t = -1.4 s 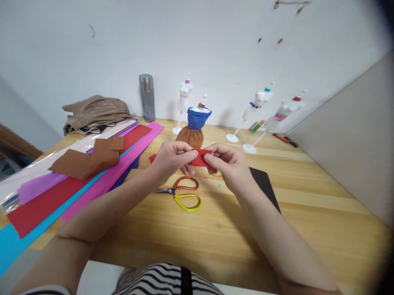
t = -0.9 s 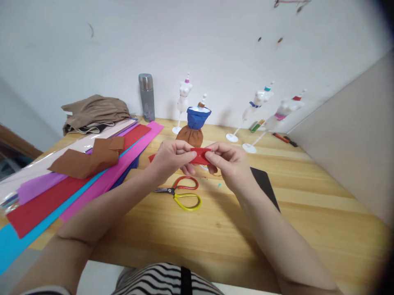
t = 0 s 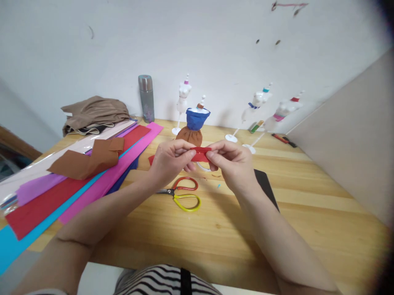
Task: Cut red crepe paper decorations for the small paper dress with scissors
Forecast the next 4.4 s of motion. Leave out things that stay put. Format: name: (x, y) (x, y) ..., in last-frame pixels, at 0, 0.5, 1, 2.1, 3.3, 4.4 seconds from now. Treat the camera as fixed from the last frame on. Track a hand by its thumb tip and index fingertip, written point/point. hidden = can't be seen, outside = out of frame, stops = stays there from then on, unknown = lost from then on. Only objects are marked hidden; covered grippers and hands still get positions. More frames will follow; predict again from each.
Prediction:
left hand: (197, 153)/(198, 153) (199, 157)/(198, 155) (200, 155)/(202, 154) (196, 159)/(204, 157) (200, 157)/(197, 160) (206, 163)/(198, 165)
right hand: (204, 154)/(206, 154) (202, 155)/(204, 156) (204, 154)/(207, 153) (212, 148)/(205, 156) (199, 159)/(206, 160) (196, 160)/(205, 165)

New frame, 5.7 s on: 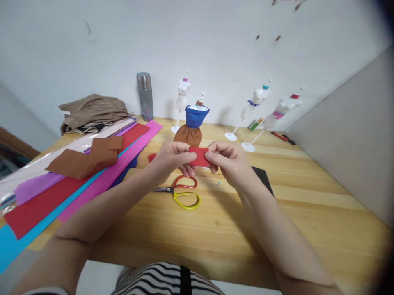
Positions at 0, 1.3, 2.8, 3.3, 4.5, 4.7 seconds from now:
small red crepe paper piece: (199, 157) (198, 158) (197, 155) (195, 151) (195, 148) (194, 143)
scissors with red and yellow handles: (174, 190) (174, 190) (174, 190) (173, 192) (207, 165) (229, 149)
left hand: (206, 157)/(194, 163) (200, 161)/(194, 165) (201, 164)/(194, 166) (195, 157)/(190, 164) (203, 153)/(195, 165) (200, 149)/(194, 160)
right hand: (201, 154)/(208, 160) (198, 159)/(206, 164) (199, 157)/(206, 163) (179, 189)/(181, 187) (192, 171)/(197, 162) (217, 155)/(218, 148)

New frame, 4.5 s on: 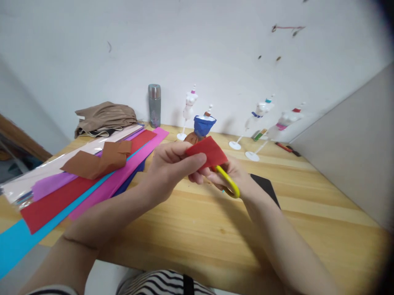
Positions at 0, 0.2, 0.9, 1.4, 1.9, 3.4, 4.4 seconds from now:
small red crepe paper piece: (207, 152) (204, 149) (206, 156) (208, 156) (204, 159) (204, 160) (204, 154)
scissors with red and yellow handles: (217, 169) (238, 154) (238, 154) (239, 152) (232, 156) (236, 158) (239, 155)
left hand: (215, 157)/(206, 168) (210, 155)/(203, 164) (209, 161)/(207, 168) (214, 161)/(207, 168) (212, 166)/(202, 170) (209, 164)/(202, 174) (208, 162)/(203, 167)
right hand: (200, 175)/(204, 167) (225, 160)/(225, 155) (207, 159)/(227, 153) (210, 158)/(228, 150) (205, 163)/(222, 153) (207, 162)/(224, 156) (219, 157)/(221, 153)

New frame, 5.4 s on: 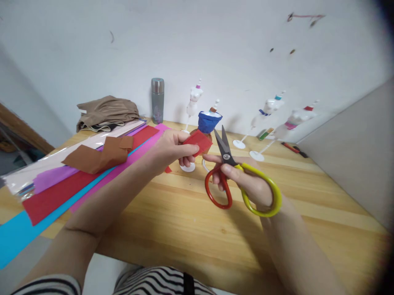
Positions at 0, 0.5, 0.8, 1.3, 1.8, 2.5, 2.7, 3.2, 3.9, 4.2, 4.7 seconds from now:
small red crepe paper piece: (199, 143) (199, 143) (200, 144) (199, 145) (199, 145) (205, 160) (206, 164) (209, 168) (209, 167) (208, 166) (207, 170)
scissors with red and yellow handles: (231, 164) (225, 169) (221, 170) (218, 170) (216, 169) (233, 157) (232, 158) (230, 158) (230, 157) (229, 157) (232, 162)
left hand: (202, 152)/(195, 157) (201, 154)/(194, 158) (201, 155)/(197, 160) (198, 153)/(197, 161) (198, 152)/(196, 161) (202, 166)/(198, 171) (203, 173)/(200, 177) (204, 175)/(195, 179) (213, 171)/(203, 171) (208, 167)/(201, 173) (206, 172)/(199, 176)
right hand: (223, 162)/(202, 161) (218, 178)/(202, 168) (213, 177)/(200, 172) (208, 177)/(198, 174) (203, 174)/(200, 175) (218, 160)/(210, 149) (210, 163)/(209, 151) (211, 165)/(212, 153) (210, 163)/(212, 153) (208, 162)/(211, 153) (208, 171)/(210, 155)

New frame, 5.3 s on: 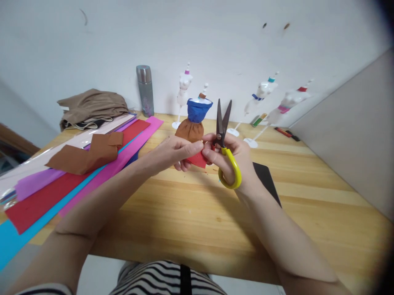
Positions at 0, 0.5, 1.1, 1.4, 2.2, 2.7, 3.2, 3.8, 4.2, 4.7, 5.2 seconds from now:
small red crepe paper piece: (197, 159) (198, 152) (199, 153) (199, 150) (192, 139) (198, 149) (197, 150) (183, 130) (185, 134) stops
scissors with red and yellow handles: (222, 147) (226, 143) (219, 147) (221, 146) (218, 146) (223, 147) (221, 148) (201, 161) stops
left hand: (211, 155)/(192, 165) (198, 156)/(194, 161) (195, 160)/(190, 164) (202, 160)/(195, 164) (192, 146)/(188, 153) (197, 157)/(191, 163) (197, 159)/(192, 163) (183, 141)/(180, 147) (183, 145)/(181, 150) stops
right hand: (199, 151)/(203, 141) (202, 146)/(206, 137) (198, 154)/(201, 143) (200, 152)/(201, 141) (200, 152)/(200, 141) (196, 154)/(203, 141) (195, 152)/(202, 141) (190, 166)/(183, 159) (187, 166)/(182, 161) stops

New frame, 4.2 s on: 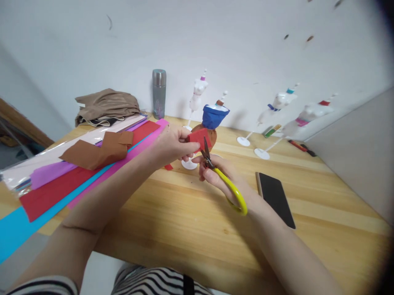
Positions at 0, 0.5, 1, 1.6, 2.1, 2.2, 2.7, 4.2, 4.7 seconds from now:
right hand: (199, 171)/(192, 165) (198, 171)/(193, 167) (197, 169)/(192, 167) (199, 167)/(195, 167) (201, 168)/(194, 167) (201, 169)/(193, 168) (201, 167)/(193, 167) (199, 166)/(195, 169) (200, 164)/(200, 171)

